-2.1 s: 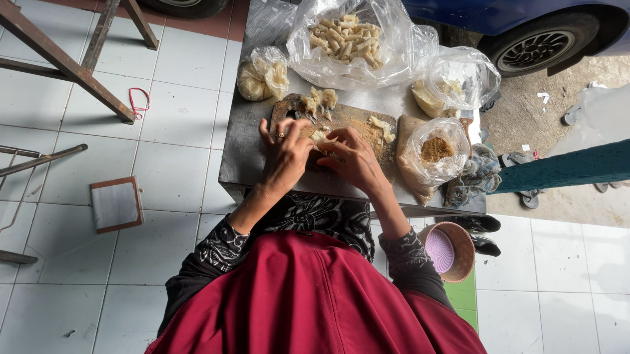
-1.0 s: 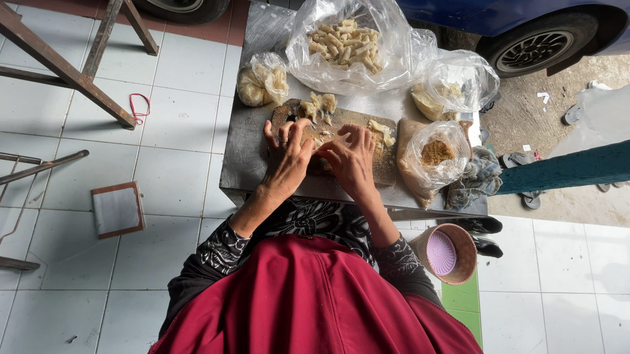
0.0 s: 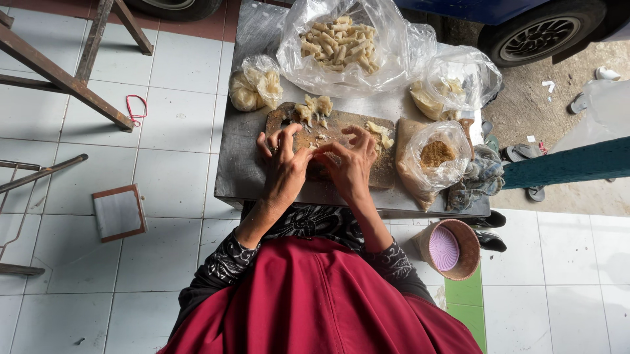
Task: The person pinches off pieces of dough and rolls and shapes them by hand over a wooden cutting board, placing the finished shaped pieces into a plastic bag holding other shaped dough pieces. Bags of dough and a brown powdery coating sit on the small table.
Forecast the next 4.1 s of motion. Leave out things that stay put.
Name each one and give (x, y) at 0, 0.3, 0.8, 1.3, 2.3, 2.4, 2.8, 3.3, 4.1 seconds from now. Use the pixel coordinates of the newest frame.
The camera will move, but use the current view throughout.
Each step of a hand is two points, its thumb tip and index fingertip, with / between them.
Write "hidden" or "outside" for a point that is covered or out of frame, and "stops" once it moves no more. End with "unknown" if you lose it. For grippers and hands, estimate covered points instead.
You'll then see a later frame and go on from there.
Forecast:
small rolled dough piece: (315, 148) (313, 146) (310, 147) (313, 157) (312, 155) (313, 155) (310, 154) (326, 168) (328, 184)
left hand: (312, 157)/(308, 153) (310, 153)/(306, 150) (286, 136)/(281, 129) (307, 165)/(306, 158) (311, 158)/(304, 156) (312, 157)/(304, 157) (308, 162)/(308, 155) (317, 177)/(314, 168) (324, 190)/(325, 186)
right hand: (316, 158)/(320, 148) (318, 153)/(320, 146) (320, 142)/(322, 134) (313, 165)/(312, 157) (322, 160)/(323, 151) (323, 157)/(322, 150) (317, 162)/(318, 153) (341, 167)/(342, 147) (334, 189)/(347, 162)

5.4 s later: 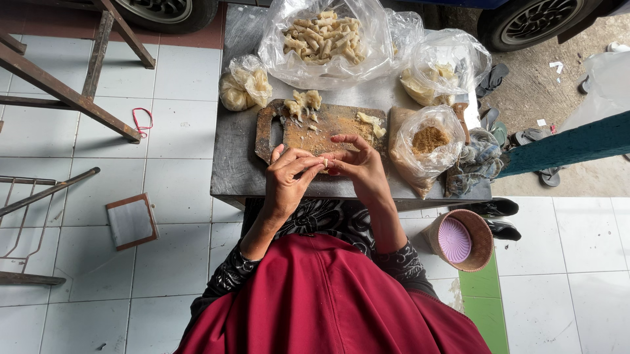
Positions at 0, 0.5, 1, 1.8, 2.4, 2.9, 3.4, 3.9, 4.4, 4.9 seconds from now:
small rolled dough piece: (323, 162) (316, 160) (317, 150) (313, 154) hidden hidden hidden hidden hidden hidden
thick stack of pale dough wrappers: hidden hidden hidden hidden hidden hidden hidden (445, 78) (466, 77) (345, 135)
left hand: (322, 166)/(321, 161) (320, 165)/(315, 150) (312, 152)/(310, 143) (306, 149)/(301, 132) (283, 131)/(276, 118) (285, 135)/(278, 122) (283, 136)/(276, 124) (283, 139)/(277, 128) (262, 142)/(255, 131) (254, 152)/(247, 142)
right hand: (332, 161)/(335, 140) (332, 154)/(339, 131) (326, 150)/(331, 127) (320, 156)/(322, 135) (392, 16)/outside (432, 77)/(438, 69) (429, 74)/(430, 72) (448, 80)/(457, 68) (474, 78)/(485, 66) (355, 130)/(368, 130)

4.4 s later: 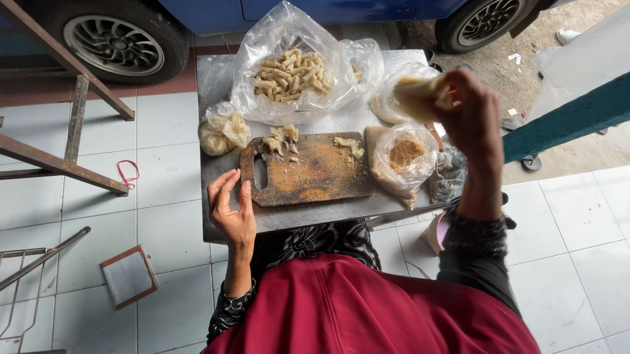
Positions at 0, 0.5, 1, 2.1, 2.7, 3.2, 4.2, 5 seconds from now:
thick stack of pale dough wrappers: (423, 95) (325, 160) (292, 208) (356, 178) (325, 173) (234, 203) (226, 200) (230, 205)
torn dough wrapper scrap: hidden hidden hidden hidden hidden hidden (259, 187) (295, 203)
left hand: (246, 182)/(238, 173) (240, 193)/(232, 184) (264, 198)/(258, 186) (261, 209)/(255, 189) (262, 211)/(243, 185) (229, 212)/(211, 192) (232, 206)/(229, 193) (287, 203)/(288, 198)
right hand: (430, 95)/(437, 85) (333, 154)/(346, 153) (306, 215)/(303, 204) (373, 189)/(375, 187) (330, 170)/(332, 161) (241, 206)/(239, 179) (267, 177)/(259, 182) (302, 196)/(297, 195)

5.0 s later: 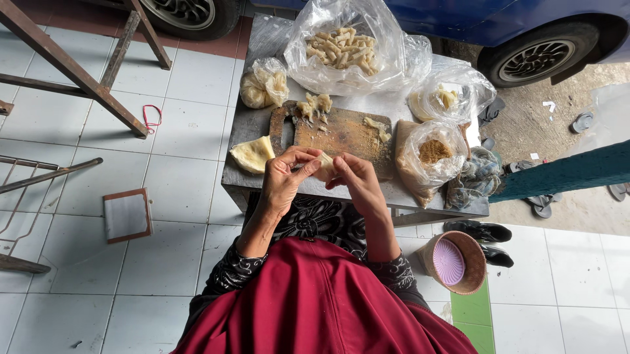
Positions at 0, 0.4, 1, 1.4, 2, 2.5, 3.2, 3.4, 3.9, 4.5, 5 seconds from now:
torn dough wrapper scrap: (324, 167) (325, 164) (344, 169) (349, 170) (455, 47) (411, 66) (405, 80) (405, 79) hidden hidden hidden
left hand: (317, 164)/(319, 161) (316, 163)/(320, 164) (339, 181)/(337, 161) (340, 183)/(340, 163) (217, 153)/(214, 145) (232, 145)/(229, 138) (233, 145)/(231, 139) (237, 144)/(235, 138) (235, 142)/(233, 137) (226, 147)/(224, 142) (421, 196)/(430, 182)
right hand: (333, 163)/(327, 162) (333, 166)/(335, 158) (356, 167)/(354, 169) (363, 167)/(361, 165) (467, 37)/(462, 39) (414, 80)/(399, 87) (415, 72)/(410, 87) (417, 76)/(414, 87) (416, 67)/(402, 68) (410, 63)/(407, 60) (428, 159)/(419, 147)

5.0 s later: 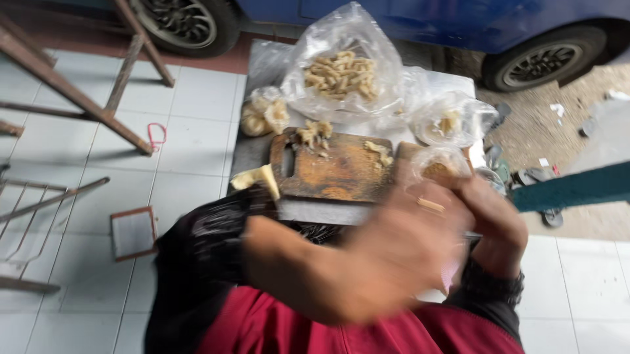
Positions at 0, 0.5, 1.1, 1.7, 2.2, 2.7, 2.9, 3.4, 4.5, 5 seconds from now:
thin bunch of pale dough wrappers: hidden hidden hidden (281, 175) (316, 187) (291, 199) (289, 197) (295, 202) (301, 199) (304, 213)
left hand: (415, 246)/(424, 231) (320, 301)/(332, 282) (235, 196)/(231, 194) (246, 200)/(240, 195) (291, 205)/(288, 193) (282, 204)/(292, 200) (284, 206)/(291, 202) (301, 208)/(300, 204) (305, 206)/(305, 200) (305, 212)/(304, 208)
right hand: (425, 195)/(415, 183) (331, 232)/(321, 223) (251, 202)/(253, 192) (297, 174)/(293, 175) (323, 189)/(327, 183) (306, 212)/(301, 198) (300, 210)/(299, 199) (307, 212)/(310, 205) (318, 208)/(319, 203) (324, 203)/(332, 183)

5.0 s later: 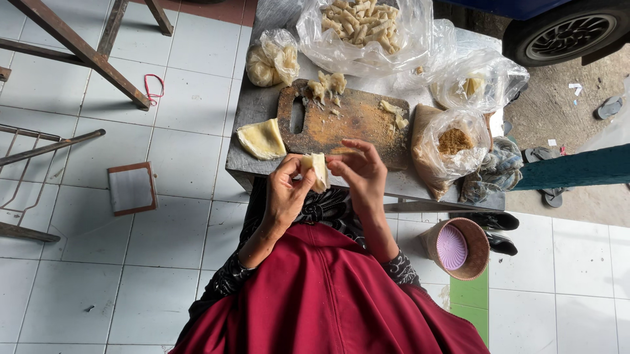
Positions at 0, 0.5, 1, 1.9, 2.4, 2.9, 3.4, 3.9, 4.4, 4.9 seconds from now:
thin bunch of pale dough wrappers: (314, 171) (311, 173) (265, 144) (312, 165) (292, 160) (268, 138) hidden hidden hidden hidden
triangular dough wrapper: hidden (340, 167) (329, 133) (332, 135) (332, 135) (332, 135) (332, 135) (332, 135) hidden hidden
triangular dough wrapper: hidden hidden hidden hidden (344, 165) (389, 175) (386, 172) (330, 136) stops
left hand: (316, 170)/(314, 166) (300, 168)/(304, 168) (262, 147)/(238, 124) (304, 158)/(308, 143) (292, 158)/(287, 133) (269, 144)/(255, 116) (322, 132)/(318, 127) (316, 137)/(312, 132) (312, 148)/(315, 147) (318, 151)/(318, 149)
right hand: (336, 162)/(346, 141) (353, 155)/(354, 145) (324, 143)/(329, 129) (322, 163)/(328, 150) (357, 160)/(361, 147) (399, 173)/(405, 163) (397, 168)/(400, 162) (331, 151)/(326, 142) (337, 119)/(334, 113) (344, 105)/(333, 99)

